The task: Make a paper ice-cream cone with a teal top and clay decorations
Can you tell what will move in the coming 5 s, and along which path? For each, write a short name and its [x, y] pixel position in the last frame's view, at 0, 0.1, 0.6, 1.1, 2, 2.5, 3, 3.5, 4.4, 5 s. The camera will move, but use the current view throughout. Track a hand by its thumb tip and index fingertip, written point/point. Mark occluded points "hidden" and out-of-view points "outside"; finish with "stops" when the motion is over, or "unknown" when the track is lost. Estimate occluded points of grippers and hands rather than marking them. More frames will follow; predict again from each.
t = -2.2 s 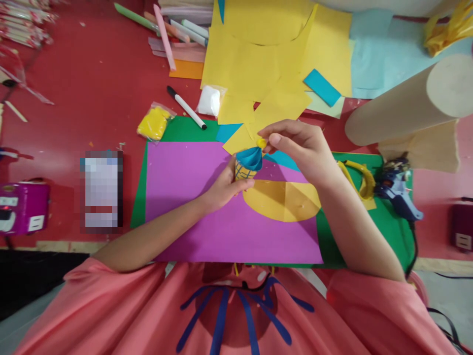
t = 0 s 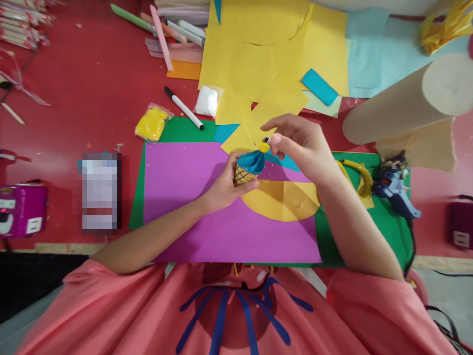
paper ice-cream cone with teal top: [248, 168] [248, 167] [245, 164] [246, 150] [227, 149] [227, 141] stops
small bag of white clay: [208, 101] [208, 101] [208, 101] [208, 101] [204, 84] [213, 117] [249, 181] [249, 186] [249, 199] [252, 208]
left hand: [260, 183]/[249, 160] [259, 182]/[248, 159] [259, 179]/[248, 162] [244, 161]/[238, 133] [218, 102]/[202, 74] [231, 140]/[216, 98] [247, 191]/[257, 163] [251, 198]/[256, 167] [248, 199]/[256, 192] [252, 198]/[251, 198]
right hand: [262, 140]/[264, 139] [263, 140]/[263, 137] [263, 140]/[261, 126] [239, 160]/[245, 142] [221, 152]/[232, 128] [238, 143]/[241, 144] [261, 176]/[264, 182] [261, 181]/[265, 191] [253, 197]/[262, 202] [256, 195]/[261, 201]

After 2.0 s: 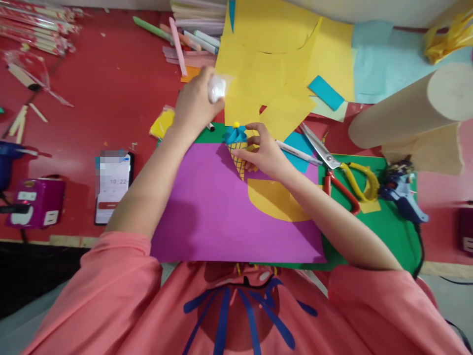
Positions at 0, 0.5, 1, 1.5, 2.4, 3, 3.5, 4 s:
small bag of white clay: [217, 89] [231, 118] [260, 179] [260, 184] [260, 196] [263, 204] [263, 206] [269, 178]
left hand: [228, 105]/[214, 79] [243, 140]/[230, 101] [255, 190]/[266, 163] [259, 198]/[264, 167] [257, 197]/[264, 191] [260, 196]/[259, 197] [259, 194]/[260, 194] [266, 205]/[256, 194]
right hand: [231, 152]/[241, 129] [248, 143]/[250, 145] [270, 175]/[272, 182] [270, 180]/[273, 190] [263, 195]/[270, 201] [265, 194]/[270, 199] [264, 190]/[269, 196] [264, 190]/[266, 196]

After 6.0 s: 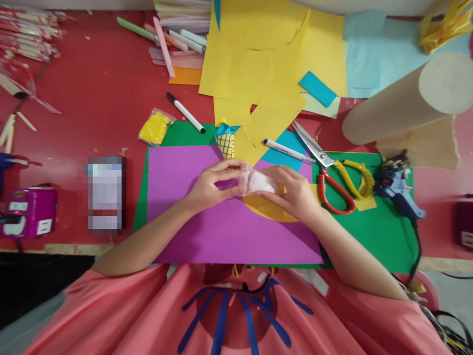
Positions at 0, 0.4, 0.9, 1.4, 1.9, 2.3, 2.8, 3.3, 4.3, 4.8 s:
small bag of white clay: [258, 181] [259, 185] [257, 191] [261, 186] [262, 186] [260, 184] [264, 180] [268, 188] [280, 169] [308, 135]
left hand: [246, 190]/[251, 176] [249, 198]/[253, 178] [251, 200]/[252, 186] [247, 192]/[247, 183] [250, 193]/[256, 179] [250, 190]/[251, 180] [247, 188]/[247, 178] [254, 204]/[257, 191] [238, 173]/[243, 162] [226, 157]/[229, 154]
right hand: [255, 195]/[256, 177] [257, 193]/[259, 185] [256, 196]/[256, 197] [256, 190]/[255, 185] [257, 191]/[258, 186] [259, 189]/[259, 184] [265, 183]/[262, 177] [253, 197]/[256, 193] [272, 168]/[270, 169] [305, 115]/[304, 121]

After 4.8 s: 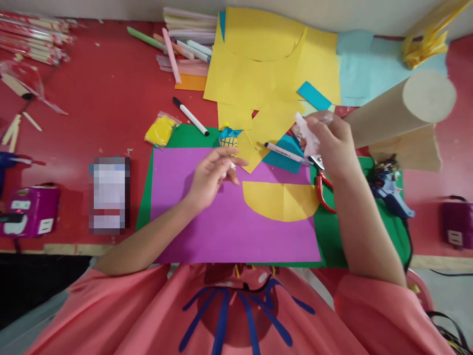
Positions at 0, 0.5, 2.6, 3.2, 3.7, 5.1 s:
small bag of white clay: [307, 139] [265, 125] stops
piece of white clay: [231, 168] hidden [265, 186] [254, 188] [252, 188] [257, 189]
left hand: [232, 158]/[234, 156] [234, 161]/[225, 189] [256, 167]/[280, 158] [251, 170]/[266, 169] [259, 192]/[256, 191] [254, 192]/[252, 188]
right hand: [305, 121]/[304, 127] [296, 146]/[292, 141] unknown

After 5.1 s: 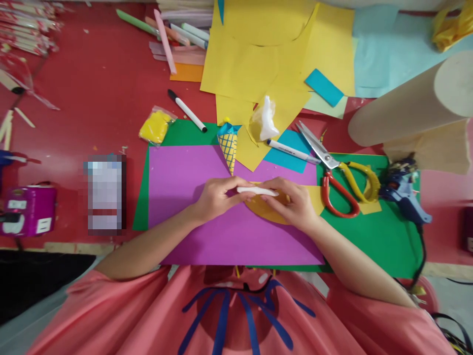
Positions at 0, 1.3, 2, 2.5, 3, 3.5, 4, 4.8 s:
left hand: [254, 195]/[252, 188] [255, 199]/[262, 189] [255, 197]/[258, 191] [256, 200]/[262, 186] [257, 202]/[260, 190] [254, 192]/[258, 182] [258, 197]/[260, 187] [256, 194]/[255, 186]

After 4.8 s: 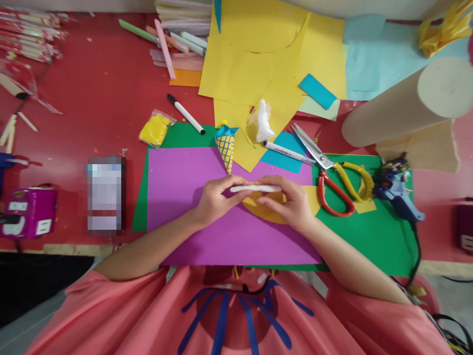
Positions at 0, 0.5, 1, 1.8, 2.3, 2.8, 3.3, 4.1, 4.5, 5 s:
left hand: [253, 194]/[251, 186] [253, 195]/[254, 190] [253, 196]/[253, 193] [258, 202]/[256, 186] [255, 199]/[255, 188] stops

